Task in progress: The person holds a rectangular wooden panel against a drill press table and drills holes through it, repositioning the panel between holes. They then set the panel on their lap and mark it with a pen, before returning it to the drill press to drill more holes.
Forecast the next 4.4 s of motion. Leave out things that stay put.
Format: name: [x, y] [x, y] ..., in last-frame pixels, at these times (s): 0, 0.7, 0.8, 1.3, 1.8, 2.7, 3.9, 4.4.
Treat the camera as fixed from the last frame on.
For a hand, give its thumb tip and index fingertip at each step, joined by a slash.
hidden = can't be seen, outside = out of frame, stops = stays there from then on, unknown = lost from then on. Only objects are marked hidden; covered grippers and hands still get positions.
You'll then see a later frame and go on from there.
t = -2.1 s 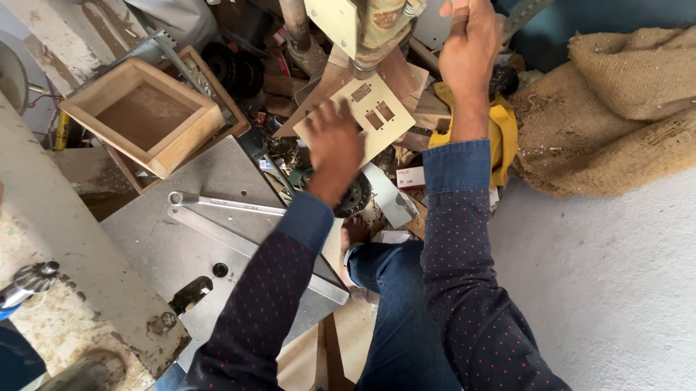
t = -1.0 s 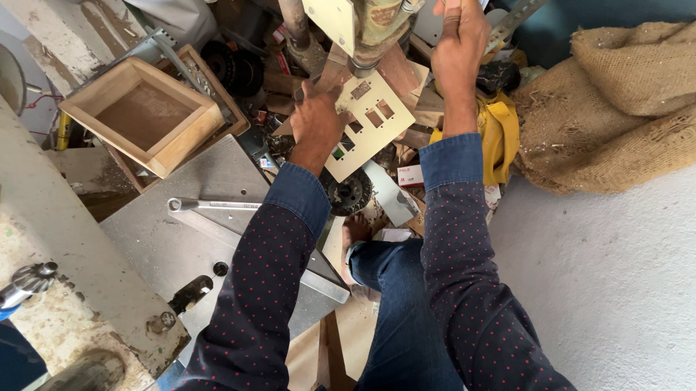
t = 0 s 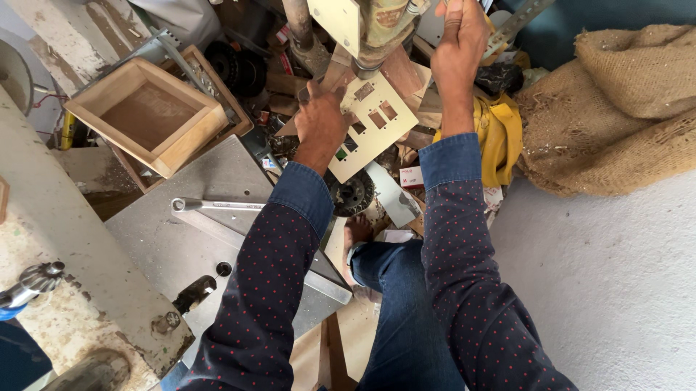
cream wooden panel with rectangular cutouts: [357, 125] [323, 105] [316, 99] [293, 82] [285, 55] [278, 39] [272, 61] [271, 65]
metal drill press feed handle: [446, 4] outside outside hidden hidden outside outside outside
left hand: [356, 123]/[343, 90] [318, 97]/[306, 62] [312, 95]/[300, 59] [279, 80]/[257, 42] [270, 56]/[244, 18] [262, 40]/[236, 2] [259, 85]/[233, 24] [260, 86]/[233, 29]
right hand: [458, 2]/[445, 14] outside outside outside outside outside outside outside

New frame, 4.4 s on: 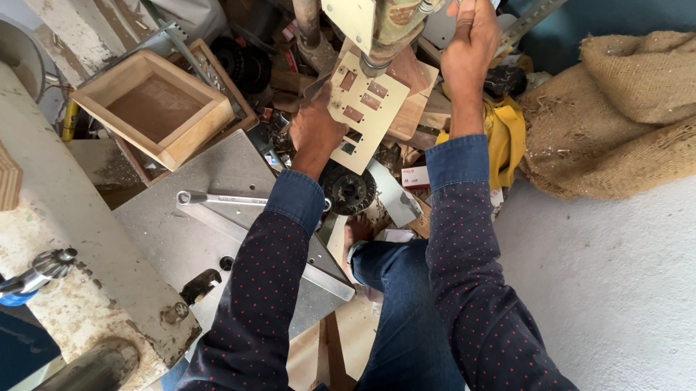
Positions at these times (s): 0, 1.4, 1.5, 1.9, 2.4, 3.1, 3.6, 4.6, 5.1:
cream wooden panel with rectangular cutouts: [359, 112] [370, 104] [370, 103] [366, 102] [364, 103] stops
metal drill press feed handle: [458, 3] hidden hidden hidden [464, 4] [452, 14] [449, 17] [441, 16] [449, 14]
left hand: [348, 131]/[326, 82] [357, 117]/[339, 68] [356, 117]/[338, 68] [354, 115]/[335, 68] [351, 117]/[334, 69] stops

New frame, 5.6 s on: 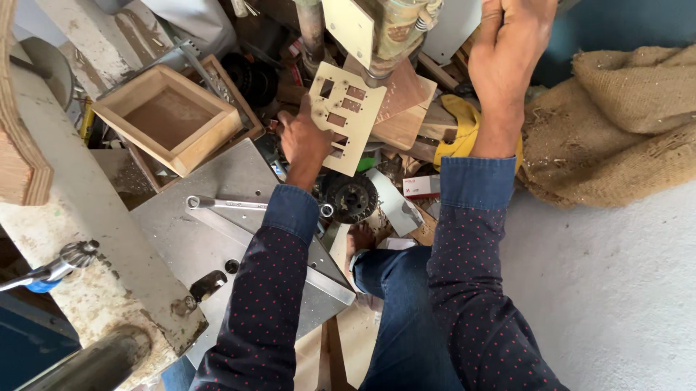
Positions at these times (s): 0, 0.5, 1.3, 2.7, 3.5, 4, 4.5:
metal drill press feed handle: hidden hidden [464, 9] [461, 18] [457, 25] [452, 24] hidden
left hand: [333, 136]/[303, 92] [333, 136]/[302, 97] [335, 134]/[302, 95] [345, 137]/[318, 80] [345, 139]/[318, 83] [347, 138]/[317, 83] [344, 140]/[303, 90]
right hand: outside/[498, 11] [486, 5]/[490, 19] [478, 3]/[469, 9] [472, 12]/[461, 26] [469, 17]/[457, 28] [464, 21]/[453, 29] [489, 21]/[494, 33]

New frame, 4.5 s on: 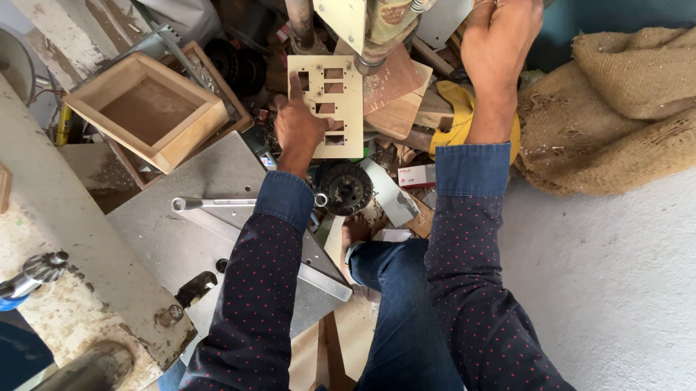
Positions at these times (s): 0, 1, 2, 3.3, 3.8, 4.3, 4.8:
cream wooden panel with rectangular cutouts: [326, 106] [327, 106] [328, 103] [329, 105] [343, 95] stops
left hand: [334, 126]/[290, 73] [334, 125]/[292, 70] [335, 123]/[292, 68] [335, 123]/[295, 67] [348, 112]/[304, 59] stops
right hand: outside/[492, 7] [479, 4]/[474, 13] [461, 1]/[461, 24] [474, 1]/[477, 14] outside outside outside

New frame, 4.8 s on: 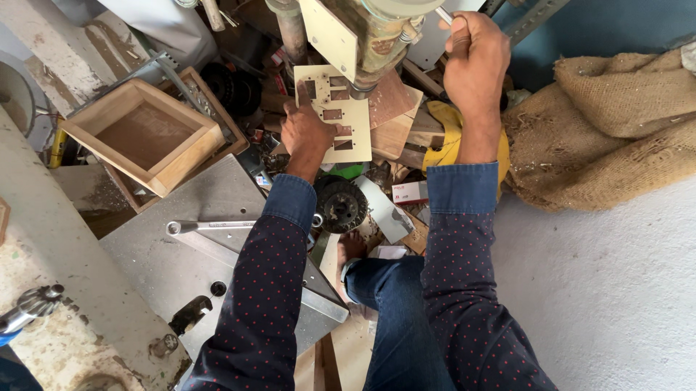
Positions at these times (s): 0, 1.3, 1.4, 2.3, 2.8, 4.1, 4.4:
metal drill press feed handle: [445, 15] [436, 16] [435, 16] [432, 18] [430, 19] hidden hidden
left hand: [340, 131]/[295, 81] [341, 129]/[295, 80] [341, 129]/[295, 79] [339, 129]/[293, 79] [337, 127]/[291, 79] [353, 128]/[309, 63] [351, 125]/[293, 79]
right hand: [459, 15]/[449, 21] [452, 20]/[438, 36] [452, 19]/[437, 35] [447, 20]/[433, 34] [444, 19]/[431, 32] [460, 10]/[474, 25] [461, 9]/[473, 25]

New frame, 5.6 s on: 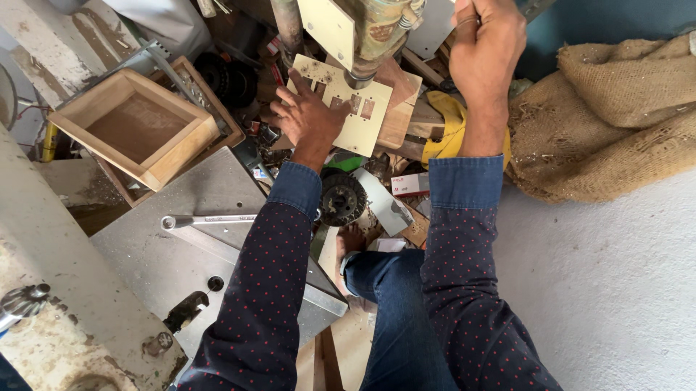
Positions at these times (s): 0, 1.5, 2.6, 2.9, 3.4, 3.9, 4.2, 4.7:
cream wooden panel with rectangular cutouts: [336, 104] [338, 107] [335, 108] [317, 116] stops
metal drill press feed handle: [455, 3] [436, 13] hidden hidden hidden hidden [444, 12] [439, 18]
left hand: [351, 110]/[287, 72] [338, 129]/[297, 68] [337, 130]/[294, 70] [325, 136]/[267, 84] [324, 136]/[263, 89] [325, 136]/[263, 88] [325, 135]/[263, 88] [330, 111]/[308, 67]
right hand: outside/[461, 12] [448, 10]/[435, 25] [464, 8]/[465, 21] [471, 0]/[479, 9] [468, 2]/[472, 13] [463, 4]/[460, 18] [456, 8]/[447, 17] [449, 13]/[443, 23]

